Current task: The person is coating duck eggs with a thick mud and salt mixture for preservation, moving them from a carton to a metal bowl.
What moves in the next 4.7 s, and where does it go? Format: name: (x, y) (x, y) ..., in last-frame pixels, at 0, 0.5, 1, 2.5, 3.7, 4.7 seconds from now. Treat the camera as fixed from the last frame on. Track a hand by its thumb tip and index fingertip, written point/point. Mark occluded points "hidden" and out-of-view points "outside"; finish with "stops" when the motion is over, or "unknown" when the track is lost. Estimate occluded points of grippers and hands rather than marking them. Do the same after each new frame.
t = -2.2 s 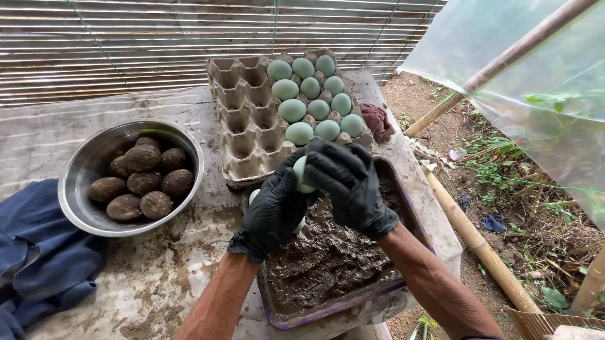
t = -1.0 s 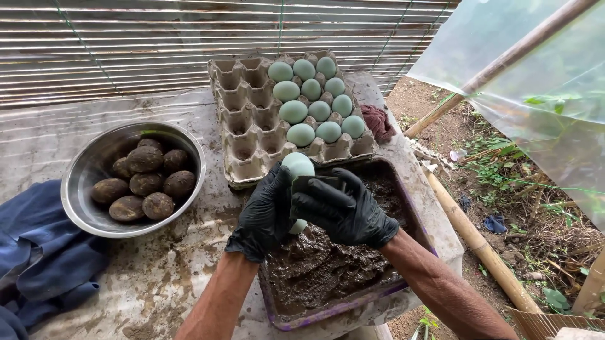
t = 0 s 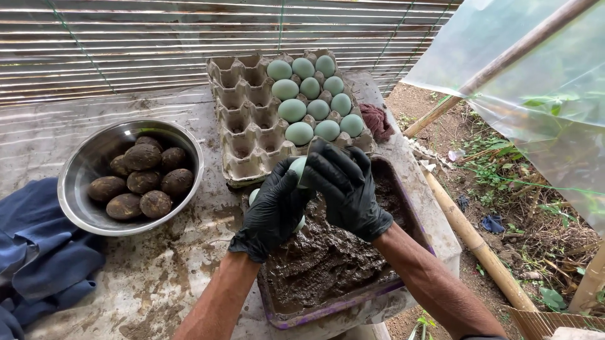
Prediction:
small grey sandpaper piece: (313, 159) (298, 190) (304, 193) (304, 185) (304, 188) (304, 177)
left hand: (296, 167)/(301, 155) (293, 160)/(305, 152) (295, 162)/(301, 146) (292, 160)/(298, 153) (292, 159)/(304, 150) (287, 158)/(301, 159)
right hand: (317, 184)/(301, 168) (308, 202)/(293, 198) (325, 197)/(306, 200) (316, 203)/(295, 197) (325, 196)/(295, 196) (315, 193)/(299, 183)

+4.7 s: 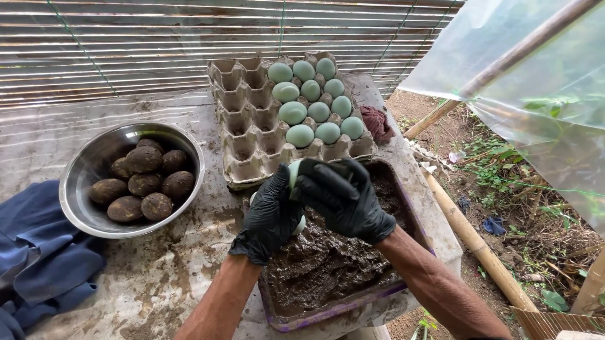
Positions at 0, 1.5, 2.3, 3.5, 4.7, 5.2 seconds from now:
small grey sandpaper piece: (304, 179) (312, 158) (302, 179) (308, 173) (312, 165) (312, 173)
left hand: (287, 160)/(301, 162) (295, 172)/(290, 147) (294, 173)/(292, 142) (294, 174)/(296, 153) (290, 167)/(302, 145) (284, 162)/(298, 149)
right hand: (314, 196)/(299, 186) (337, 181)/(311, 159) (318, 196)/(292, 184) (328, 186)/(303, 178) (330, 187)/(307, 170) (336, 191)/(304, 179)

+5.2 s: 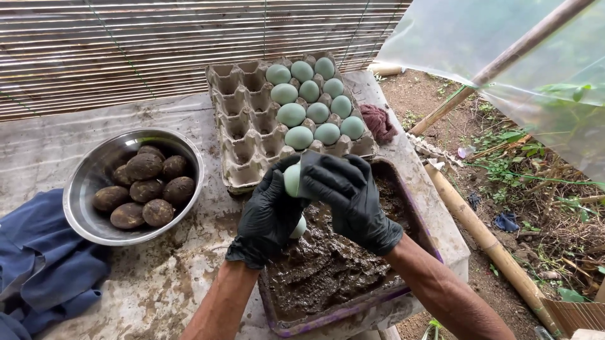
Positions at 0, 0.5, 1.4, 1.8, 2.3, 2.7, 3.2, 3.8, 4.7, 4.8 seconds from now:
small grey sandpaper piece: (309, 176) (313, 170) (303, 192) (304, 187) (303, 176) (294, 195) (308, 184) (300, 185) (296, 194) (300, 186)
left hand: (280, 165)/(295, 151) (286, 172)/(297, 147) (288, 170)/(299, 154) (284, 166)/(294, 150) (285, 167)/(296, 151) (281, 163)/(293, 154) (279, 158)/(296, 156) (297, 170)/(302, 150) (285, 168)/(294, 157) (285, 170)/(295, 159)
right hand: (334, 194)/(302, 182) (332, 191)/(304, 178) (315, 198)/(297, 192) (322, 197)/(296, 191) (325, 192)/(296, 181) (312, 195)/(285, 199) (324, 197)/(297, 194) (319, 197)/(294, 189) (318, 207)/(289, 205) (318, 199)/(293, 190)

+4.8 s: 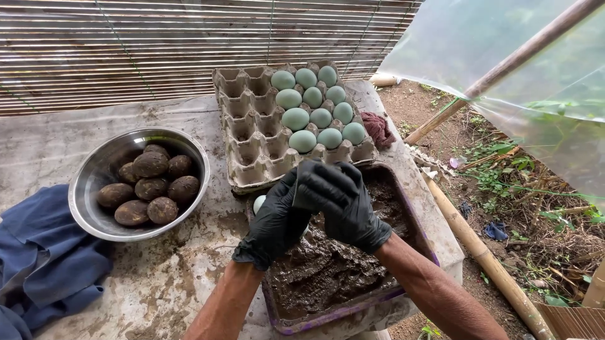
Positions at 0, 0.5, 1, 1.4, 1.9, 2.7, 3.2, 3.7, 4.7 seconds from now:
small grey sandpaper piece: (304, 187) (300, 195) (302, 192) (301, 188) (299, 193) (313, 174) (317, 163) (313, 168) (315, 161)
right hand: (321, 200)/(297, 191) (318, 214)/(291, 206) (320, 205)/(294, 197) (316, 206)/(293, 197) (318, 199)/(297, 191) (326, 193)/(307, 185) (330, 185)/(307, 175) (330, 184)/(304, 172) (338, 178)/(307, 165)

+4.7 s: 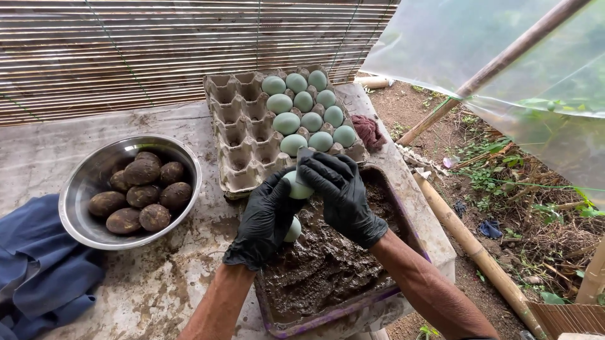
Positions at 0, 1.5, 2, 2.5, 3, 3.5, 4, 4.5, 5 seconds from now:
pale blue-green duck egg: (298, 184) (301, 192) (305, 199) (306, 202) (305, 198) stops
small grey sandpaper piece: (306, 164) (321, 170) (325, 168) (333, 163) (354, 150) (354, 142) (363, 133) (358, 137) (356, 138)
left hand: (287, 177)/(294, 163) (321, 196)/(312, 169) (314, 209)/(314, 187) (314, 208)/(310, 186) (314, 202)/(308, 183) (302, 188)/(296, 176) (300, 167)/(294, 152) (306, 143)/(299, 124) (318, 139)/(310, 118)
right hand: (329, 181)/(298, 169) (344, 172)/(320, 165) (347, 169)/(325, 160) (354, 168)/(332, 157) (374, 156)/(355, 143) (372, 149)/(355, 137) (382, 140)/(363, 128) (379, 143)/(357, 130) (377, 142)/(352, 132)

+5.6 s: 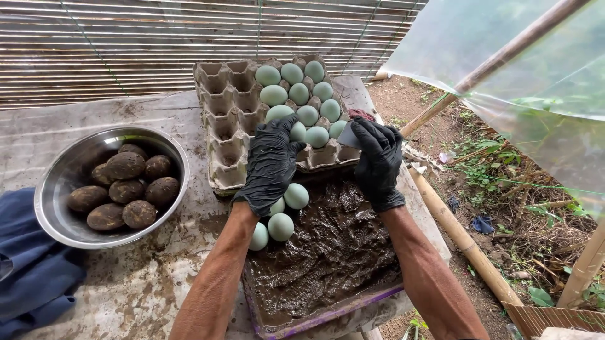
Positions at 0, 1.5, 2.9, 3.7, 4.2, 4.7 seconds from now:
small grey sandpaper piece: (350, 135) (306, 182) (295, 201) (290, 209) stops
pale blue-green duck egg: (294, 132) (285, 178) stops
left hand: (316, 132)/(306, 105) (278, 166)/(287, 158) (274, 159)/(285, 151) (281, 166)/(291, 157) (279, 166)/(289, 158) (277, 171)/(288, 156)
right hand: (371, 141)/(349, 125) (315, 202)/(298, 169) (302, 218)/(288, 200) (301, 227)/(281, 208) stops

